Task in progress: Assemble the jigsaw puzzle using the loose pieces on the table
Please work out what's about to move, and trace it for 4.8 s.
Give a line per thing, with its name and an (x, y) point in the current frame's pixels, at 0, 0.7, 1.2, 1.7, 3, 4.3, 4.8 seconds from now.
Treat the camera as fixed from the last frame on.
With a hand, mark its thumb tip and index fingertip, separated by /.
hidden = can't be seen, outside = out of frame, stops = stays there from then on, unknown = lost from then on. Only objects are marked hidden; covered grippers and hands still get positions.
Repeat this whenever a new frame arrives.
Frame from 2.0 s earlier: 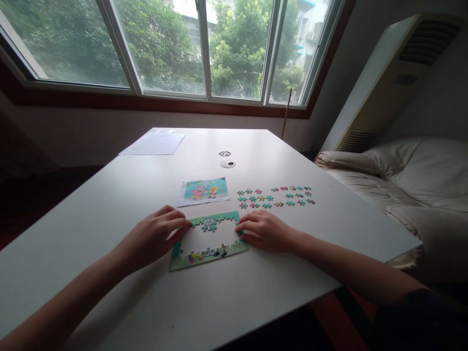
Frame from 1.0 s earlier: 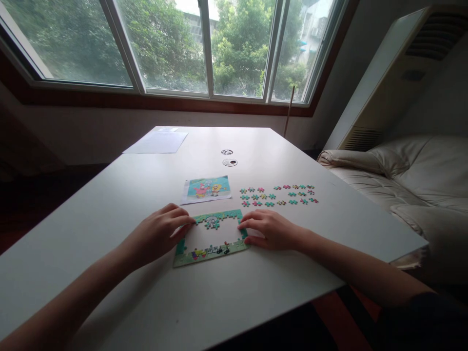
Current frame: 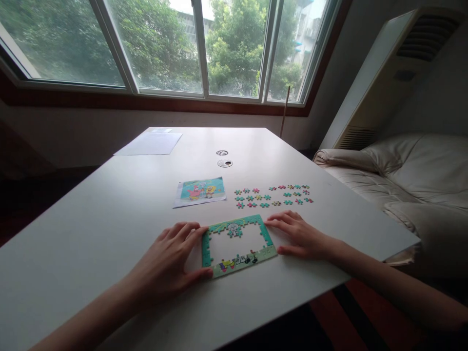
teal and pink jigsaw piece: (246, 191) (246, 191) (246, 191) (246, 191) (246, 191) (240, 248) (240, 249)
left hand: (209, 268)/(209, 229) (211, 270)/(212, 224) (211, 268)/(212, 223) (212, 268)/(211, 223) (213, 238)/(213, 222) (228, 277)/(239, 270) (228, 276)/(237, 269)
right hand: (276, 252)/(264, 224) (275, 247)/(264, 223) (275, 246)/(264, 222) (274, 246)/(264, 222) (249, 191)/(248, 190) (245, 249)/(243, 248) (245, 248)/(244, 249)

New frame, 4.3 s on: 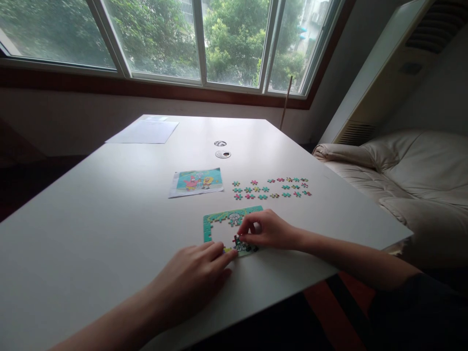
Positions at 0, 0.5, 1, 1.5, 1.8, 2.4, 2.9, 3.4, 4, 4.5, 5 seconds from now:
left hand: (224, 267)/(235, 260) (224, 266)/(234, 260) (227, 266)/(236, 250) (227, 273)/(237, 252) (229, 278)/(239, 256) (230, 280)/(243, 260) (238, 277)/(245, 264) (237, 282)/(252, 270) stops
right hand: (242, 240)/(240, 239) (242, 239)/(241, 241) (248, 245)/(244, 248) (260, 250)/(251, 248) (263, 252)/(253, 250) (263, 253)/(253, 252) (264, 255)/(255, 254) (264, 256)/(255, 254) (264, 256)/(255, 254) (264, 255)/(260, 253) (270, 254)/(265, 250)

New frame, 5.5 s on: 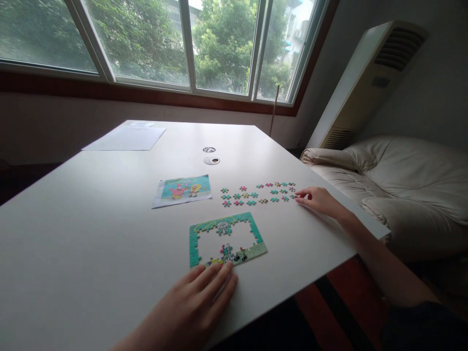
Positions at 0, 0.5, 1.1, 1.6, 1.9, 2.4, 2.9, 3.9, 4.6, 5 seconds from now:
teal and red jigsaw piece: (295, 196) (294, 196) (224, 242) (215, 239) (213, 245) (217, 245) (219, 245) (219, 244) stops
left hand: (223, 300)/(240, 282) (219, 295)/(239, 282) (211, 252)/(216, 245) (207, 245)/(210, 244) (206, 245)/(207, 247) (209, 245)/(210, 249) (211, 246)/(213, 249) (211, 244)/(213, 248) (214, 244)/(215, 246) (215, 244)/(217, 246)
right hand: (297, 198)/(295, 196) (292, 199)/(294, 199) (229, 245)/(229, 235) (225, 234)/(227, 232) (231, 240)/(229, 242) (232, 244)/(229, 245) (233, 244)/(230, 245) (231, 245)/(229, 245) (231, 242)/(228, 242) (230, 240)/(229, 241)

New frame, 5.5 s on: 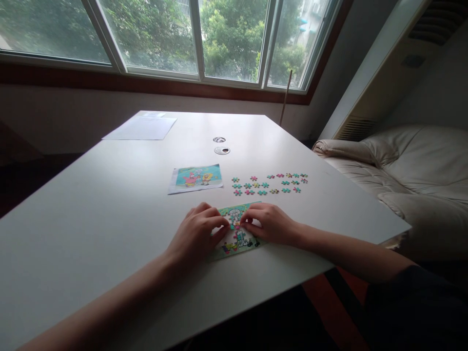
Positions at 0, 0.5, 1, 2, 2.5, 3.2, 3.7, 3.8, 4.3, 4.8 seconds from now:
teal and red jigsaw piece: (235, 227) (229, 230) (229, 229) (244, 221) (282, 201) stops
left hand: (228, 227)/(229, 230) (222, 230)/(223, 233) (222, 230)/(223, 233) (224, 229)/(227, 222) (208, 219)/(208, 212) (205, 218)/(207, 215) stops
right hand: (243, 224)/(243, 225) (247, 225)/(245, 227) (246, 226)/(245, 227) (250, 220)/(249, 222) (288, 202)/(288, 204) (300, 187)/(297, 187) (306, 185)/(303, 183) (307, 184)/(303, 182) (304, 182)/(303, 182) (297, 176)/(295, 176)

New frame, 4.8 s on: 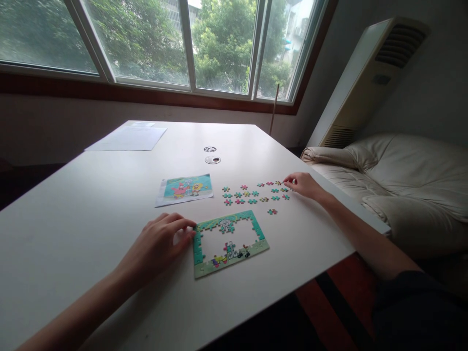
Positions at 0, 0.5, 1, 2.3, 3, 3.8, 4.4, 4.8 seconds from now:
pink jigsaw piece: (270, 183) (270, 183) (234, 215) (222, 242) (217, 230) (223, 247) (223, 252) (223, 252)
left hand: (194, 232)/(197, 228) (194, 232)/(197, 229) (206, 231)/(208, 233) (205, 240)/(205, 242) (216, 233)/(215, 237) (205, 262)/(203, 224) stops
right hand: (285, 184)/(284, 184) (272, 184)/(271, 184) (238, 212)/(235, 210) (225, 238)/(224, 239) (219, 240)/(220, 236) (222, 241)/(223, 242) (221, 247)/(224, 249) (221, 246)/(222, 248)

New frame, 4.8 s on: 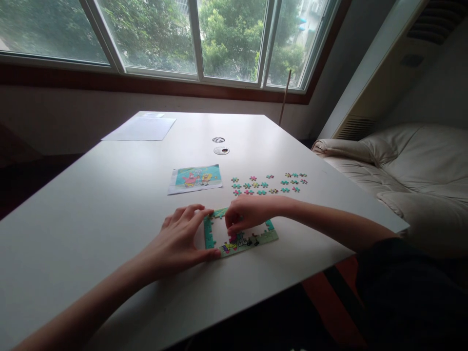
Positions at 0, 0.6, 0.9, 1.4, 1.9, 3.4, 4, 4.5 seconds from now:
left hand: (216, 251)/(214, 213) (226, 268)/(233, 240) (231, 282)/(241, 245) (206, 244)/(216, 215) (204, 250)/(208, 213) stops
right hand: (231, 234)/(232, 235) (250, 238)/(246, 237) (248, 244)/(244, 241) (250, 247)/(244, 243) (245, 263)/(234, 247) (252, 193)/(251, 192) (244, 192)/(242, 193) (241, 194)/(239, 194)

